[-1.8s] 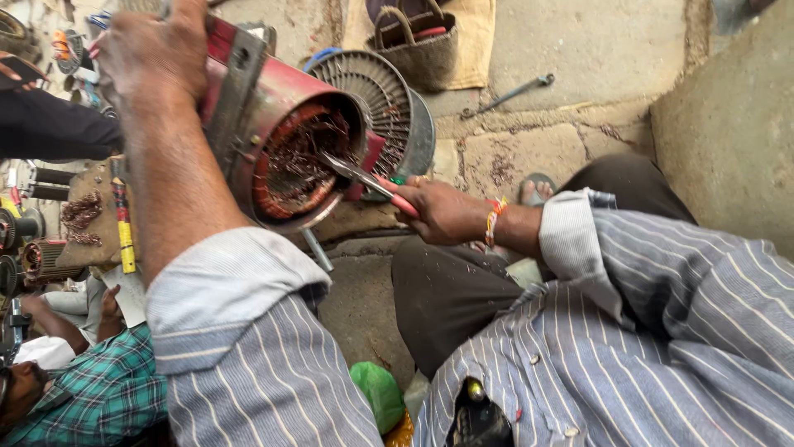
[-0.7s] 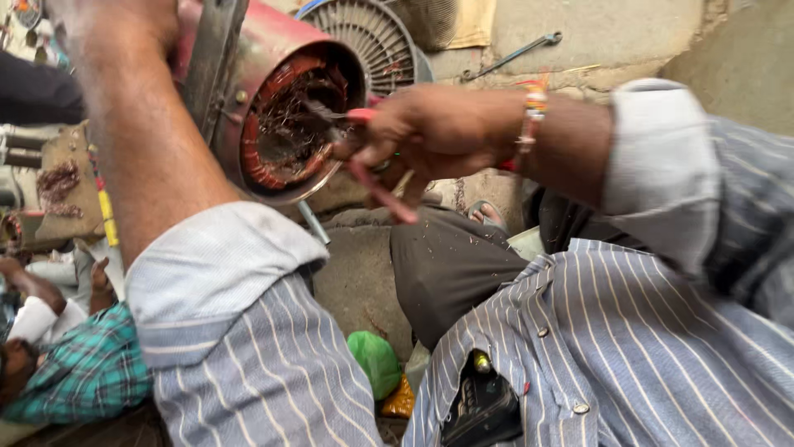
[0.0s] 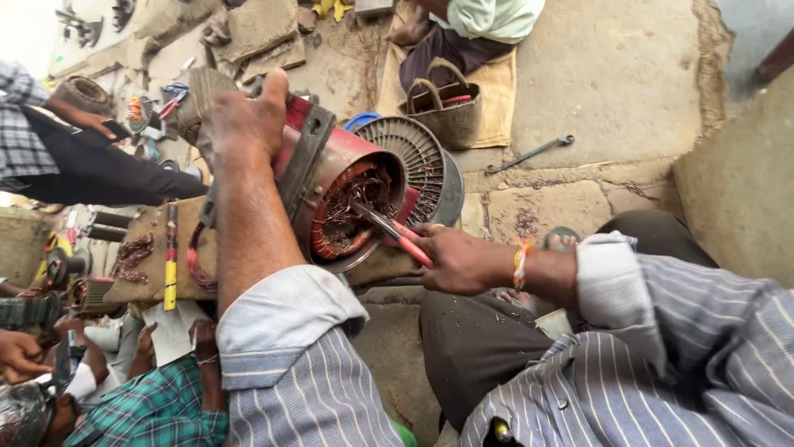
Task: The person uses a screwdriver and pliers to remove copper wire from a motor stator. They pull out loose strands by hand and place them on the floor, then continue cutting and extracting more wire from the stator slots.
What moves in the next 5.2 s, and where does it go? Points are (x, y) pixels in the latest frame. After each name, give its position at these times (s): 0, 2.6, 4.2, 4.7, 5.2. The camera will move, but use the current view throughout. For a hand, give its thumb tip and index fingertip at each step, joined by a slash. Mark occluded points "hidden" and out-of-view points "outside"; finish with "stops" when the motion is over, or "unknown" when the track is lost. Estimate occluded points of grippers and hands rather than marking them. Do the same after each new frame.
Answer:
red motor stator with copper windings: (329, 186) (326, 180) (314, 184) stops
red-handled pliers: (397, 232) (458, 189) (448, 191) stops
long green-handled screwdriver: hidden hidden (479, 242) (473, 229) (472, 223)
left hand: (275, 77)/(265, 117) (284, 66)/(263, 104) (268, 76)/(244, 112) (260, 76)/(240, 113) (258, 75)/(243, 115)
right hand: (421, 270)/(403, 238) (428, 239)/(427, 226) (527, 262)/(539, 277) (508, 245)/(528, 252) (507, 238)/(528, 243)

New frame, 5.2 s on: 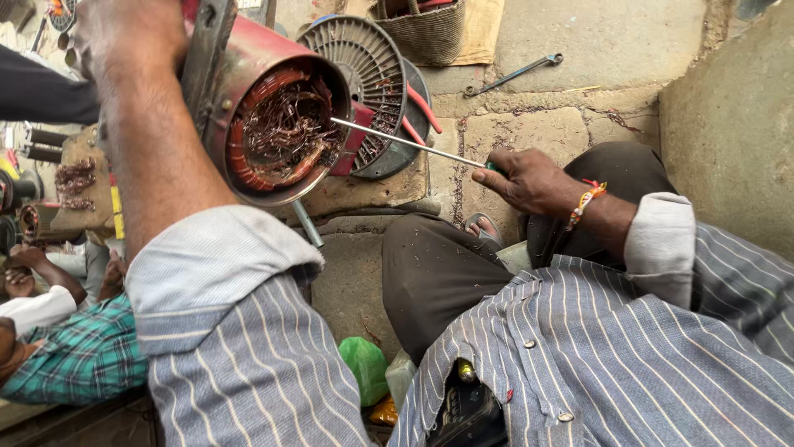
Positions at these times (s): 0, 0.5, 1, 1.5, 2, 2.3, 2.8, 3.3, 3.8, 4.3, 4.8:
red motor stator with copper windings: (252, 106) (258, 102) (258, 105) (244, 111) (235, 121) (251, 107) (257, 110) (254, 112) (257, 109) (257, 117) (260, 118)
long green-handled screwdriver: (440, 153) (433, 123) (409, 160) (417, 158) (423, 151) (420, 138) (431, 133) (453, 147) (404, 163) (420, 149) (462, 145)
left hand: outside/(154, 6) outside outside outside/(158, 3) outside/(157, 2) outside outside outside outside outside outside/(176, 6)
right hand: (476, 172)/(498, 176) (449, 137)/(481, 135) (438, 177)/(445, 180) (446, 174)/(470, 176) (465, 174)/(484, 161) (456, 158)/(467, 140) (455, 161)/(477, 146) (506, 174)/(529, 160) (428, 178)/(448, 177) (459, 168)/(482, 177) (523, 169)/(545, 163)

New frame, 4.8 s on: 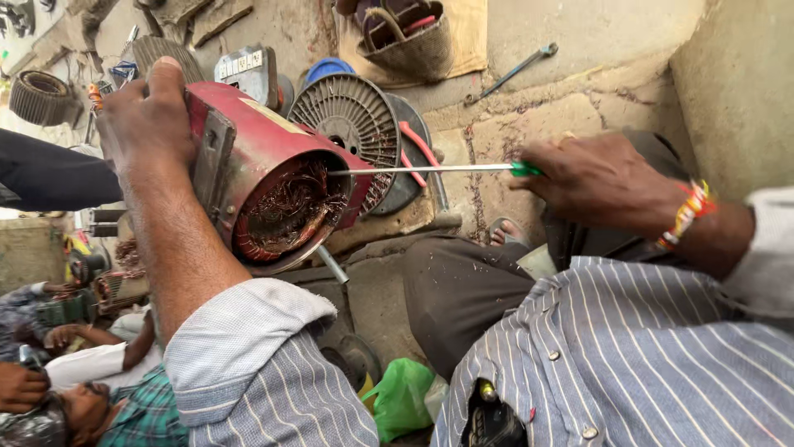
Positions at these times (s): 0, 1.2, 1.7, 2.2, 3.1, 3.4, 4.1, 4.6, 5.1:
red motor stator with copper windings: (263, 180) (250, 165) (264, 183) (279, 201) (242, 145) (252, 139) (261, 147) (268, 138) (266, 130)
long green-handled screwdriver: (453, 168) (483, 149) (485, 155) (406, 106) (333, 18) (313, 20) (322, 23) (323, 19) (322, 30)
left hand: (164, 60)/(176, 102) (146, 38)/(89, 60) unknown
right hand: (517, 181)/(540, 170) (538, 167)/(561, 160) (539, 185)/(571, 182) (415, 135)/(446, 125) (338, 62)/(361, 64) (335, 66)/(363, 62) (331, 48)/(354, 74) (335, 46)/(360, 74) (334, 51)/(359, 84)

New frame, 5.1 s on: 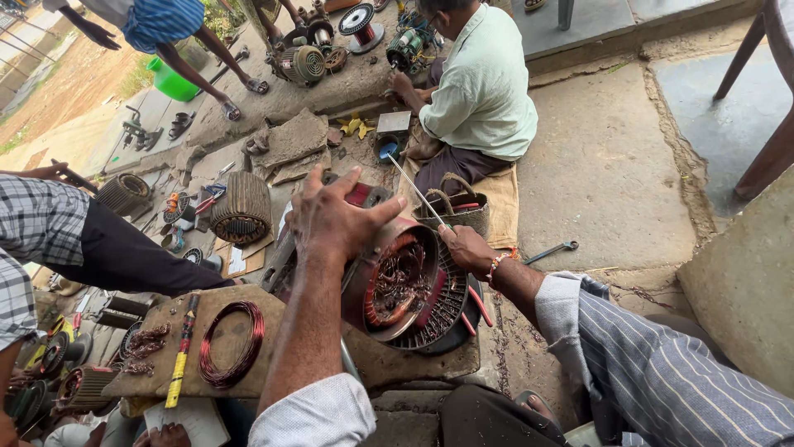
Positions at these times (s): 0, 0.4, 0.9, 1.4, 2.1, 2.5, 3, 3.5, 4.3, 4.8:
red motor stator with copper windings: (372, 261) (374, 268) (381, 265) (381, 257) (371, 259) (369, 254) (364, 261) (369, 255) (371, 263) (377, 284)
long green-handled screwdriver: (424, 201) (435, 204) (442, 216) (549, 271) (551, 268) (545, 276) (613, 215) (605, 222) (556, 280) (557, 340)
left hand: (400, 210)/(356, 175) (409, 225)/(359, 185) (414, 216)/(367, 182) (397, 188)/(346, 176) (398, 237)/(345, 227) (405, 249)/(337, 233) (375, 268)/(334, 232) (366, 280)/(332, 226) (367, 264)/(336, 224) unknown
right hand: (431, 216)/(440, 242) (443, 225)/(454, 253) (453, 230)/(473, 244) (589, 303)/(601, 327) (582, 304)/(597, 313) (576, 312)/(595, 317) (613, 269)/(624, 291) (606, 271)/(613, 290) (588, 320)/(611, 318) (604, 372)/(624, 361)

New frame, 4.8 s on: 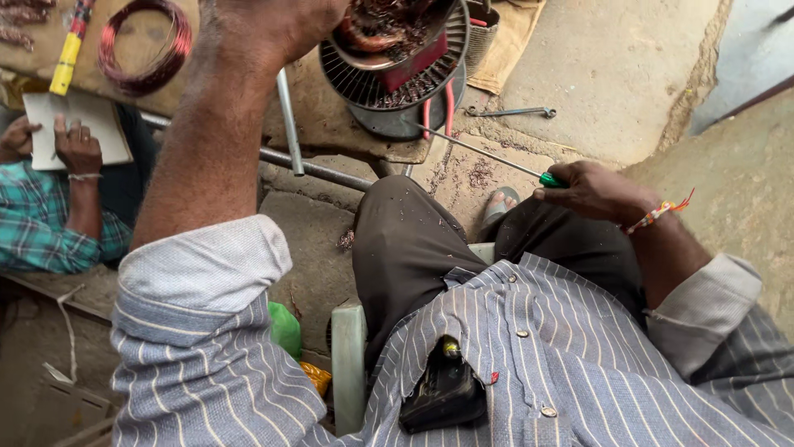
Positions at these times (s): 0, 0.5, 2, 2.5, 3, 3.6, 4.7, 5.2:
long green-handled screwdriver: (502, 160) (415, 103) (396, 127) stops
small bunch of copper wire strands: hidden hidden hidden hidden (287, 304) (287, 304) (305, 299) (299, 265)
right hand: (531, 194)/(550, 193) (411, 133)/(399, 97) (538, 141)/(551, 127) (622, 179)/(640, 168) (620, 192)/(639, 184) (634, 166)/(657, 160) (623, 180)/(659, 159) (530, 184)/(533, 159)

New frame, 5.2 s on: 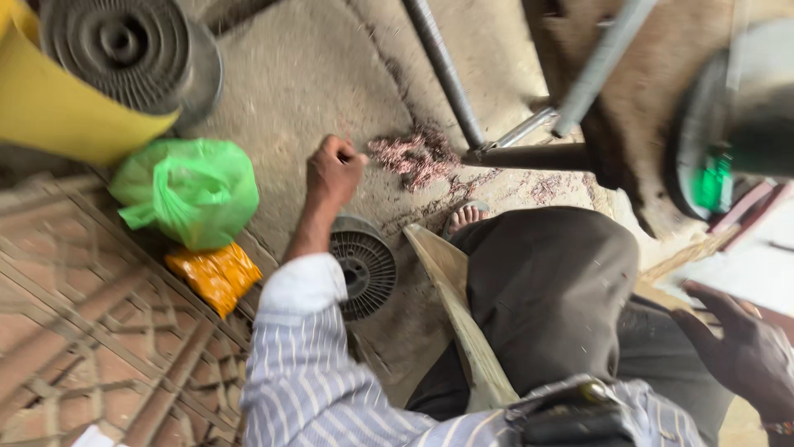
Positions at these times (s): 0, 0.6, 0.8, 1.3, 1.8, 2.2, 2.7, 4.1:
small bunch of copper wire strands: (344, 156) (592, 335) (619, 372) (623, 329) (622, 304) (596, 314) (617, 335) (608, 291)
left hand: (370, 146)/(356, 144) (603, 408)/(611, 382) (618, 410)/(632, 390) (651, 360)/(656, 364) (635, 330)/(637, 324) (615, 319)/(621, 331) (645, 367)/(655, 372) (619, 326)/(618, 321)
right hand: (677, 318)/(691, 292) outside/(793, 398) outside/(732, 444) (694, 363)/(659, 363) (685, 355)/(661, 361) (653, 362)/(652, 375) (681, 354)/(662, 363) (639, 348)/(638, 343)

